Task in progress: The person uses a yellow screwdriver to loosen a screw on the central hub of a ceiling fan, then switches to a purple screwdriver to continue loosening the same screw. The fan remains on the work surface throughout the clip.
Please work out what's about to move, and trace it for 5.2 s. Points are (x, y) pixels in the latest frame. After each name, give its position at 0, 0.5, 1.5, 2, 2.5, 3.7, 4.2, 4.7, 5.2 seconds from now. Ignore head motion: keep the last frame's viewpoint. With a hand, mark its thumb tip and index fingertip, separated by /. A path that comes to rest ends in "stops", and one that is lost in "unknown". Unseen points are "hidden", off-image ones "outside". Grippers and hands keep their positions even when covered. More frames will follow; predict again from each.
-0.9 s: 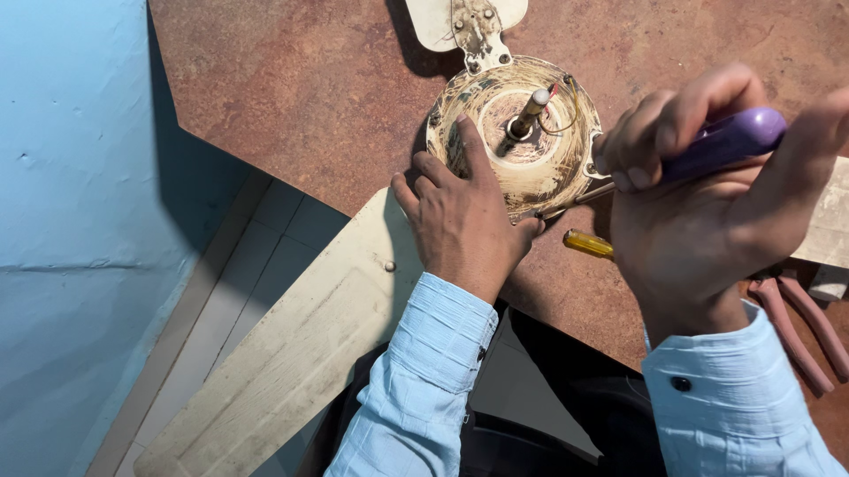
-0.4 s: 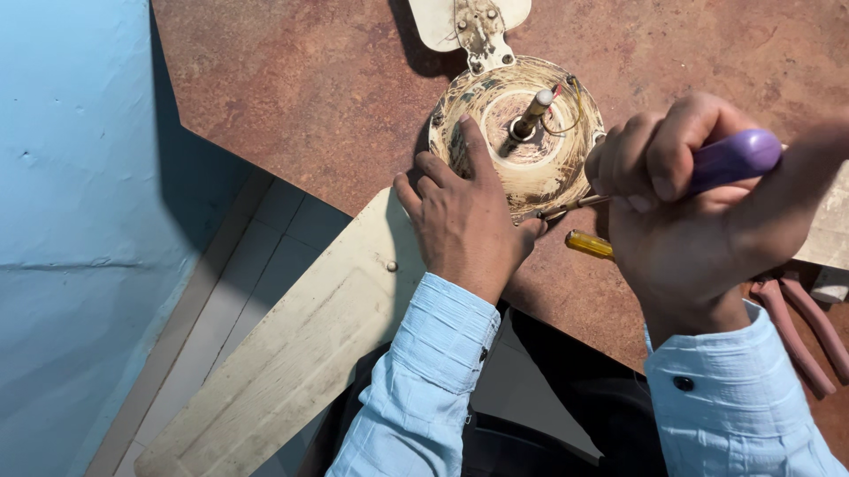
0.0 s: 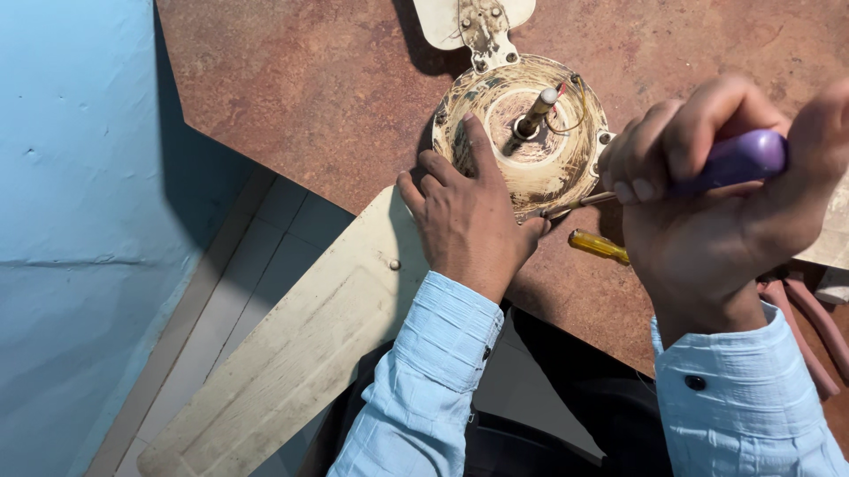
purple-handled screwdriver: (708, 168) (694, 169) (715, 163) (701, 162) (690, 160) (693, 156) (694, 159) (697, 164) hidden
right hand: outside/(689, 202) (841, 156)/(694, 176) outside/(692, 202) (842, 151)/(692, 187) (828, 145)/(702, 161) (845, 150)/(702, 168) stops

